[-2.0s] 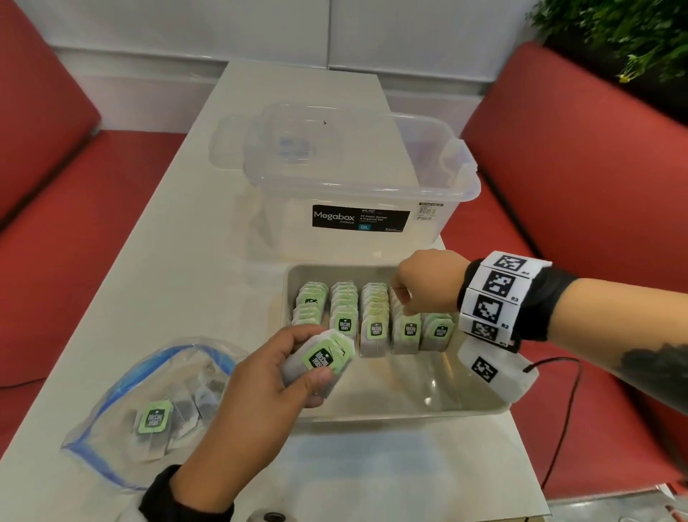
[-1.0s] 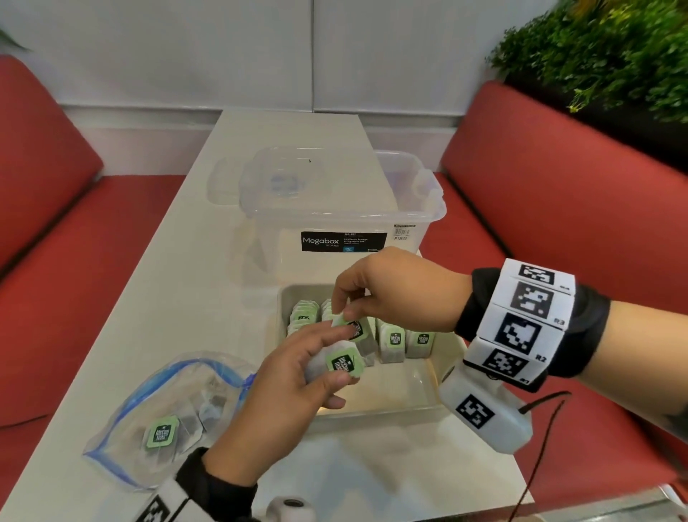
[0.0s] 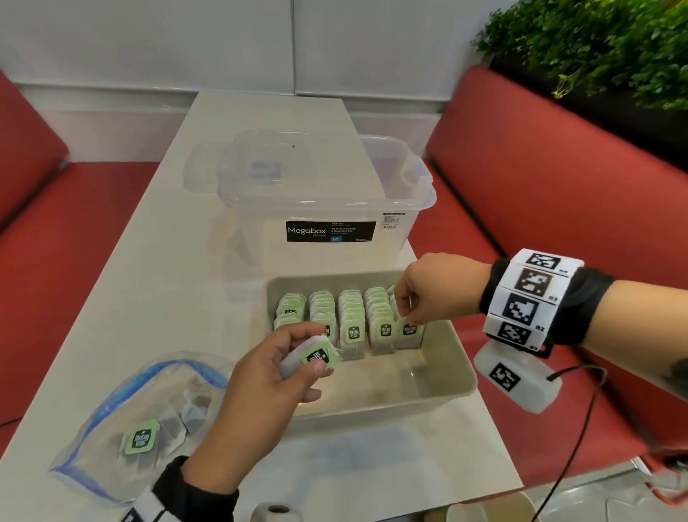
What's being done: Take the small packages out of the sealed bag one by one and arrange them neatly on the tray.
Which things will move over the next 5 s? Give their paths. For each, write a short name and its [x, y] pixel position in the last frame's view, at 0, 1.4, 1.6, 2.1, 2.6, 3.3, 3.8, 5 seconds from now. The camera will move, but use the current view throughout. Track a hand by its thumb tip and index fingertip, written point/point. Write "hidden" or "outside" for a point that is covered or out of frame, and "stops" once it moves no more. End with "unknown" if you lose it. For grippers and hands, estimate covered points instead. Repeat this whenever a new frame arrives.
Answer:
small green-label packet: [310, 357] [314, 361] [325, 362] [328, 335] [330, 330] [297, 321] [290, 354] [290, 354]
left hand: [323, 362]/[328, 331] [328, 367]/[322, 305] [336, 370]/[315, 283] [325, 337]/[327, 332] [312, 315]/[314, 321] [293, 328]/[282, 291] [206, 370]/[197, 338] [286, 428]/[288, 426]
right hand: [407, 319]/[404, 319] [353, 329]/[353, 319] [307, 356]/[311, 340] [320, 317]/[314, 314] [311, 317]/[313, 313] [295, 316]/[299, 310] [293, 344]/[293, 339] [308, 366]/[288, 368]

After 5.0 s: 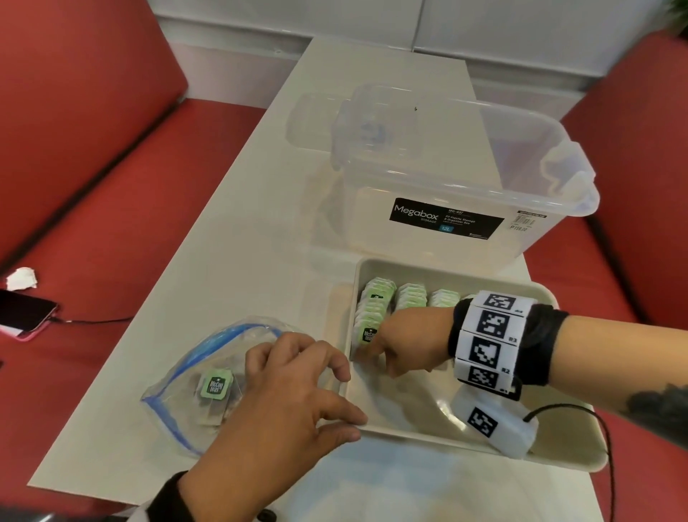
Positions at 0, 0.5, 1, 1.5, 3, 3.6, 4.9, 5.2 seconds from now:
clear zip bag with blue seal: [215, 382] [215, 382] [227, 411] [241, 394] [212, 380] stops
small green-label packet: hidden hidden hidden hidden [269, 353] [337, 354] [420, 343] [414, 351]
small green-label packet: hidden hidden hidden hidden [250, 351] [327, 405] [365, 384] [338, 382]
left hand: [368, 441]/[365, 433] [285, 370]/[301, 360] [175, 429]/[197, 366] [190, 440]/[215, 373] [252, 358]/[256, 337] [312, 400]/[347, 389] [362, 393]/[383, 342] [337, 397]/[348, 349]
right hand: [387, 363]/[363, 357] [389, 373]/[362, 363] [254, 396]/[240, 392] [216, 393]/[230, 380] [277, 364]/[300, 336] [356, 328]/[352, 334] [420, 325]/[419, 317] [417, 338]/[413, 332]

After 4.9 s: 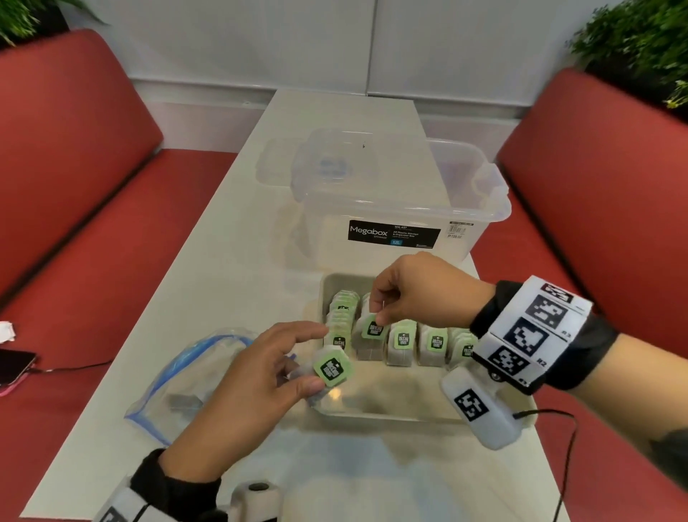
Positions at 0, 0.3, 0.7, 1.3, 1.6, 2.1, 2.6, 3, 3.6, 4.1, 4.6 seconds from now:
small green-label packet: [370, 334] [374, 348] [371, 346] stops
small green-label packet: [326, 371] [303, 373] [304, 374] [309, 352] [333, 338] [373, 338] [381, 338] [394, 344] [401, 354] stops
left hand: [326, 381]/[336, 333] [305, 388]/[309, 342] [304, 394]/[307, 341] [303, 358]/[306, 343] [324, 347]/[325, 336] [369, 320]/[365, 322] [387, 339]/[380, 325] [386, 364]/[376, 320] [334, 392]/[336, 360] [352, 421]/[349, 414] [352, 420]/[351, 415]
right hand: [372, 321]/[371, 315] [377, 338]/[374, 333] [377, 326]/[376, 328] [351, 302]/[363, 307] [325, 325]/[331, 320] [359, 332]/[348, 307] [371, 336]/[361, 310] [393, 330]/[393, 324] [403, 346]/[400, 340] [406, 342]/[400, 339] [422, 370]/[386, 365]

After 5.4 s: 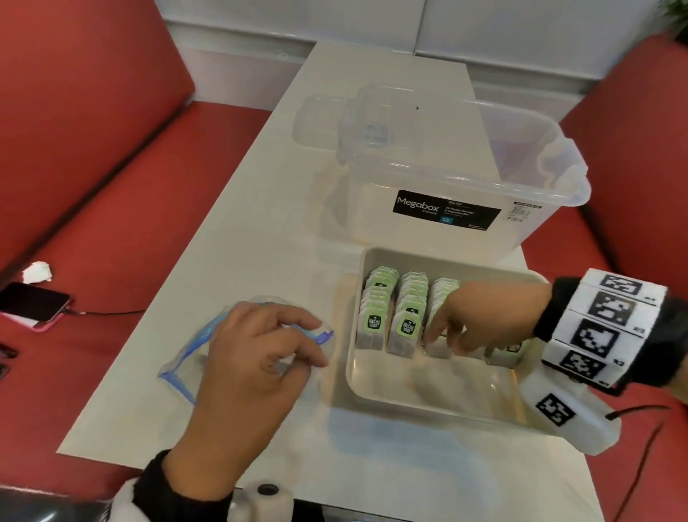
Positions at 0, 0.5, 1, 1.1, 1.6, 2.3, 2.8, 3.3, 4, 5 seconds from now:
clear zip bag with blue seal: [210, 355] [240, 367] [267, 356] [269, 355] [268, 355] [264, 371] stops
small green-label packet: hidden hidden hidden hidden hidden [260, 314] [310, 300] [366, 357] [463, 331] [540, 345]
small green-label packet: hidden hidden hidden hidden hidden [253, 354] [237, 327] [323, 323] [412, 318] [437, 330]
left hand: [313, 358]/[322, 360] [192, 414]/[210, 346] [206, 421]/[228, 349] [210, 419]/[233, 349] [211, 408]/[225, 339] [231, 336]/[234, 330] [243, 328]/[242, 330] [320, 339]/[323, 338] [404, 333]/[416, 320] [443, 353]/[441, 338]
right hand: [454, 343]/[421, 341] [250, 374]/[229, 367] [232, 379]/[234, 367] [234, 382]/[234, 365] [240, 367]/[235, 350] [267, 320]/[267, 294] [316, 307]/[308, 290] [357, 295]/[328, 282] [421, 288]/[414, 287] [519, 327]/[519, 323]

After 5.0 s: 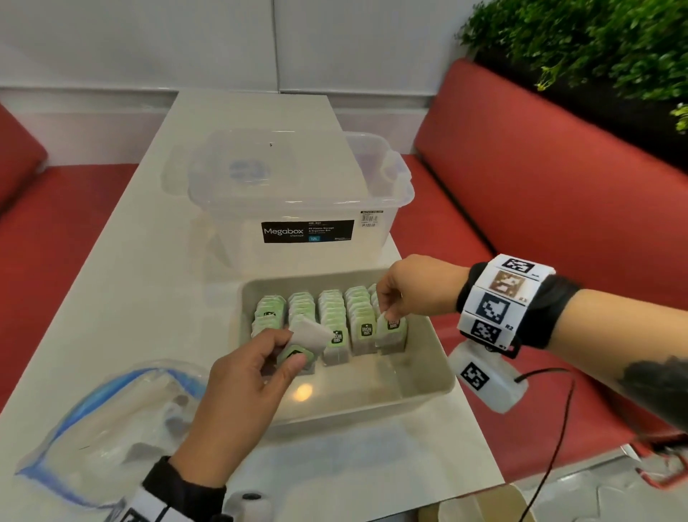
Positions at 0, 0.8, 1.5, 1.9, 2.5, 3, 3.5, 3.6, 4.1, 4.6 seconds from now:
small green-label packet: [391, 328] [393, 340] hidden hidden hidden hidden [394, 343] stops
small green-label packet: [305, 342] [319, 362] [304, 347] [302, 332] [305, 330] [306, 323] [355, 387] [355, 387] [355, 387] [332, 397]
left hand: [308, 362]/[308, 349] [315, 373]/[317, 357] [300, 354]/[301, 332] [287, 322]/[286, 328] [301, 326]/[298, 320] [311, 325]/[311, 315] [317, 334]/[326, 335] [303, 335]/[311, 326] [305, 376]/[316, 361] [288, 378]/[297, 364]
right hand: [384, 316]/[384, 313] [396, 326]/[394, 327] [307, 346]/[303, 327] [299, 354]/[302, 340] [307, 321]/[314, 326] [316, 317]/[315, 318] [325, 324]/[321, 315] [340, 328]/[332, 323] [341, 366]/[315, 375] [326, 373]/[328, 369]

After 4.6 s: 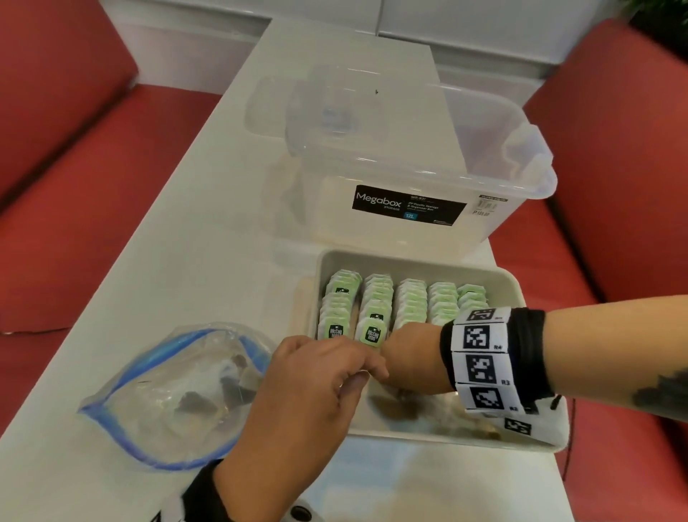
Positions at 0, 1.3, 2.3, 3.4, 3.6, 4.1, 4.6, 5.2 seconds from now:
clear zip bag with blue seal: [177, 396] [177, 396] [177, 396] [177, 396] [177, 396] [177, 396] [187, 412] [178, 420]
small green-label packet: [396, 400] [435, 424] [442, 368] [449, 352] stops
left hand: [368, 381]/[386, 371] [432, 443]/[443, 432] [440, 375]/[447, 338] [370, 382]/[379, 348] [366, 384]/[376, 350] [161, 391]/[180, 395] [154, 476]/[160, 374] [133, 494]/[142, 385]
right hand: [393, 372]/[393, 365] [427, 389]/[421, 374] [445, 355]/[453, 339] [449, 338]/[451, 330] [446, 332]/[448, 323] [400, 310]/[413, 308] [198, 426]/[190, 413] [189, 410]/[194, 394]

